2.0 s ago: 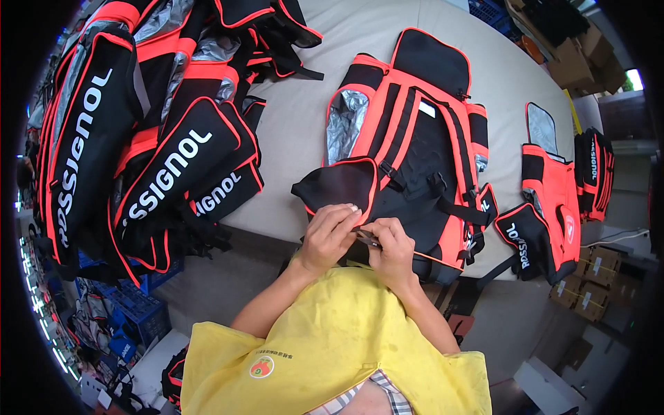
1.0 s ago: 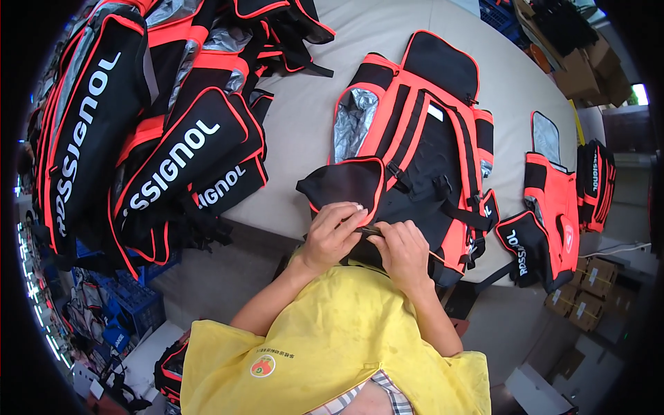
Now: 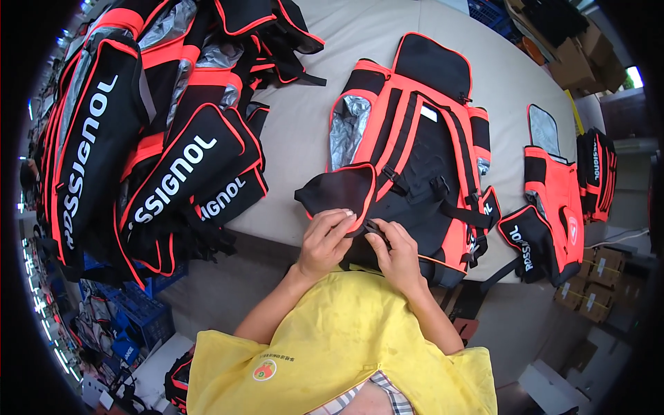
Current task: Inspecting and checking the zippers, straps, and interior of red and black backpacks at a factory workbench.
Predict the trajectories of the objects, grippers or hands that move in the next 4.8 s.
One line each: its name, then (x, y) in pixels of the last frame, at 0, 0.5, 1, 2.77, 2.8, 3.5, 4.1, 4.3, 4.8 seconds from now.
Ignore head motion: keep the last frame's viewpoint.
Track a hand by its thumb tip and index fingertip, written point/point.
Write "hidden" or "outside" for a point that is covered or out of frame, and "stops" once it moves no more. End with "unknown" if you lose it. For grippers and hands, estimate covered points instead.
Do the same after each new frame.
small thread snips: (376, 229) (378, 228) (370, 231) (389, 185) (390, 185) (368, 195) stops
left hand: (346, 231)/(354, 216) (344, 231)/(352, 216) (345, 231)/(351, 215) (342, 184)/(346, 188) (342, 184)/(347, 186) (349, 183)/(356, 192) (351, 181)/(356, 194) (347, 176)/(354, 191) (343, 174)/(351, 190)
right hand: (369, 235)/(374, 222) (369, 233)/(375, 219) (365, 237)/(372, 229) (376, 182)/(374, 203) (375, 184)/(372, 203) (365, 201)/(375, 194) (369, 200)/(379, 194) (367, 198)/(377, 189) (363, 199)/(375, 191)

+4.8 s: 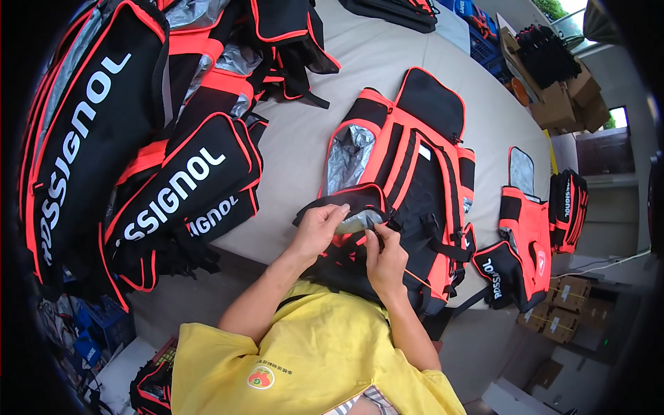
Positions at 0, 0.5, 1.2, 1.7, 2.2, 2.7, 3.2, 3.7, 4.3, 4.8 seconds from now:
small thread snips: (372, 228) (366, 247) (473, 289) (474, 287) (474, 286) (478, 281) (484, 276) (490, 270) (383, 178) (388, 179)
left hand: (345, 206)/(350, 221) (340, 197)/(351, 205) (281, 204)/(284, 188) outside/(544, 362) (356, 161)/(340, 143) (286, 131)/(293, 137) (292, 131)/(300, 135) (320, 136)/(320, 137) (365, 174)/(368, 172) (374, 174)/(378, 168)
right hand: (363, 233)/(376, 226) (360, 252)/(371, 245) (471, 292)/(472, 286) (477, 286)/(477, 280) (472, 287)/(474, 284) (470, 291)/(474, 290) (468, 295)/(470, 296) (486, 272)/(488, 267) (377, 181)/(378, 174) (383, 178)/(383, 174)

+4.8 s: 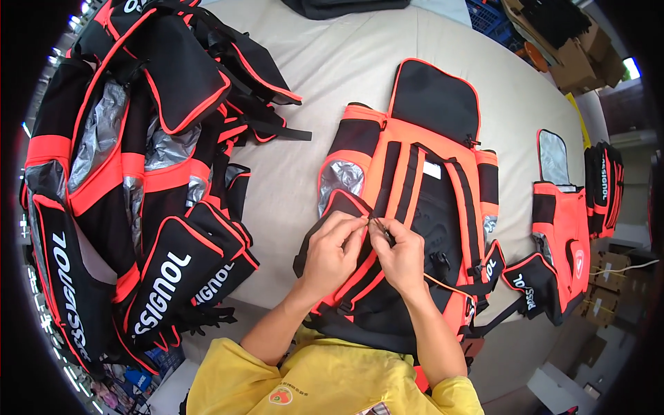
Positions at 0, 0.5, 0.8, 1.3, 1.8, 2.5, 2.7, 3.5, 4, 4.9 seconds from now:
small thread snips: (381, 228) (407, 241) (343, 301) (371, 211) (367, 221) (370, 209) (376, 208) (369, 216) (385, 221) (364, 221)
left hand: (360, 229)/(364, 221) (345, 223)/(350, 216) (331, 226)/(337, 217) (336, 238)/(344, 229) (329, 231)/(333, 226) (321, 224)/(321, 215) (333, 221)/(334, 214) (335, 220)/(341, 219) (332, 218)/(343, 218) (325, 223)/(331, 219)
right hand: (374, 229)/(375, 222) (379, 245)/(376, 247) (329, 307)/(320, 301) (360, 211)/(367, 207) (343, 229)/(339, 232) (349, 210)/(344, 225) (362, 217)/(367, 198) (367, 225)/(372, 208) (368, 218)/(372, 209) (354, 229)/(364, 213)

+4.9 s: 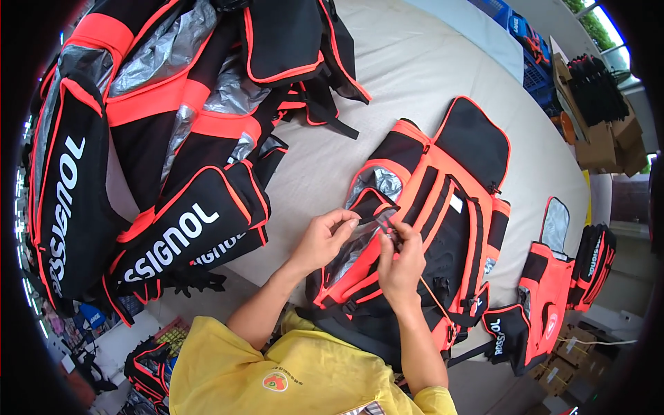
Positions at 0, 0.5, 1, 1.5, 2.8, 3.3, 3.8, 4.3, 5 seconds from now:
small thread snips: (389, 230) (380, 229) (529, 352) (469, 341) stops
left hand: (356, 222)/(361, 220) (354, 221)/(359, 220) (281, 207)/(276, 198) outside (366, 317)/(364, 314) (377, 285)/(379, 273) (429, 197)/(430, 175) (420, 200)/(425, 182) (413, 198)/(420, 181)
right hand: (382, 235)/(396, 223) (374, 236)/(386, 227) (527, 355)/(530, 354) (464, 339)/(463, 336) outside outside/(448, 403) (437, 263)/(448, 251) (468, 194)/(470, 195) (471, 233)/(475, 227)

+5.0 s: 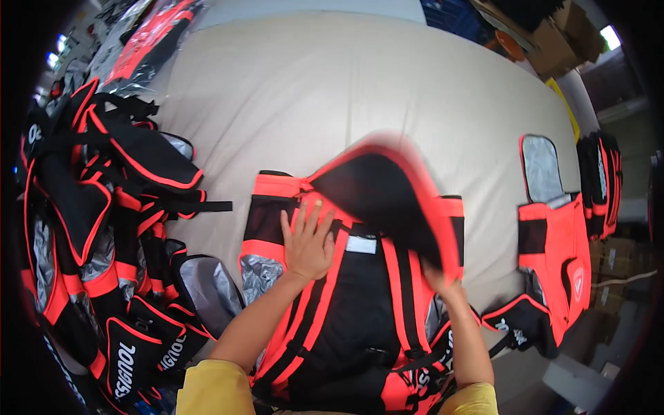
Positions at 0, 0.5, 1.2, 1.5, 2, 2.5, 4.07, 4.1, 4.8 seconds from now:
red and black backpack: (351, 286) (348, 301) (347, 303) (341, 299) (342, 309) (352, 282) (323, 373) (321, 372) (325, 383)
left hand: (328, 238)/(328, 214) (332, 240)/(327, 212) (335, 239)/(339, 212) (302, 253)/(302, 237) (308, 309)/(277, 263) (279, 225)/(313, 218) (388, 335)/(398, 307) (393, 331)/(400, 307) (440, 327)/(434, 317)
right hand: (419, 247)/(421, 238) (420, 252)/(418, 249) (437, 216)/(434, 209) (415, 257)/(446, 229) (440, 277)/(470, 254) (439, 239)/(413, 228) (371, 385)/(405, 368) (353, 399)/(383, 389) (248, 400)/(243, 388)

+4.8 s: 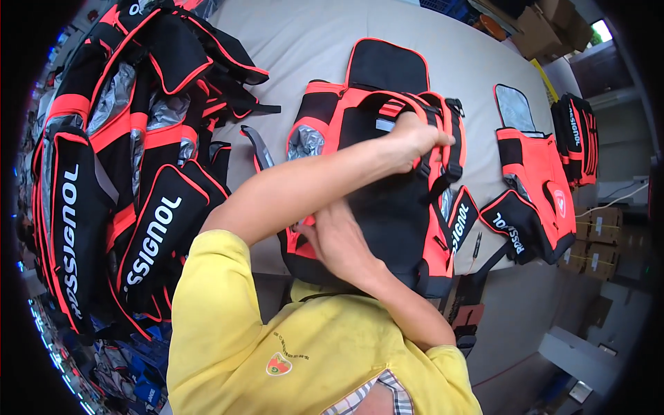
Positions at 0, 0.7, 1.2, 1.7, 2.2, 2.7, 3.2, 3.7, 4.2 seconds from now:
red and black backpack: (379, 187) (375, 189) (399, 193) (408, 207) (411, 212) (402, 207) (416, 213) (377, 185) (385, 189)
left hand: (450, 142)/(444, 140) (413, 112)/(403, 108) (411, 115)/(397, 109) (384, 284)/(380, 245) (399, 313)/(413, 307) (309, 319)/(308, 297) (430, 297)/(445, 271) (317, 229)/(294, 223) (391, 264)/(394, 239)
right hand: (306, 224)/(307, 201) (360, 245)/(353, 211) (394, 347)/(391, 308) (447, 304)/(442, 271) (443, 311)/(442, 292) (396, 312)/(389, 303) (487, 263)/(456, 271) (434, 296)/(429, 290) (496, 383)/(502, 391)

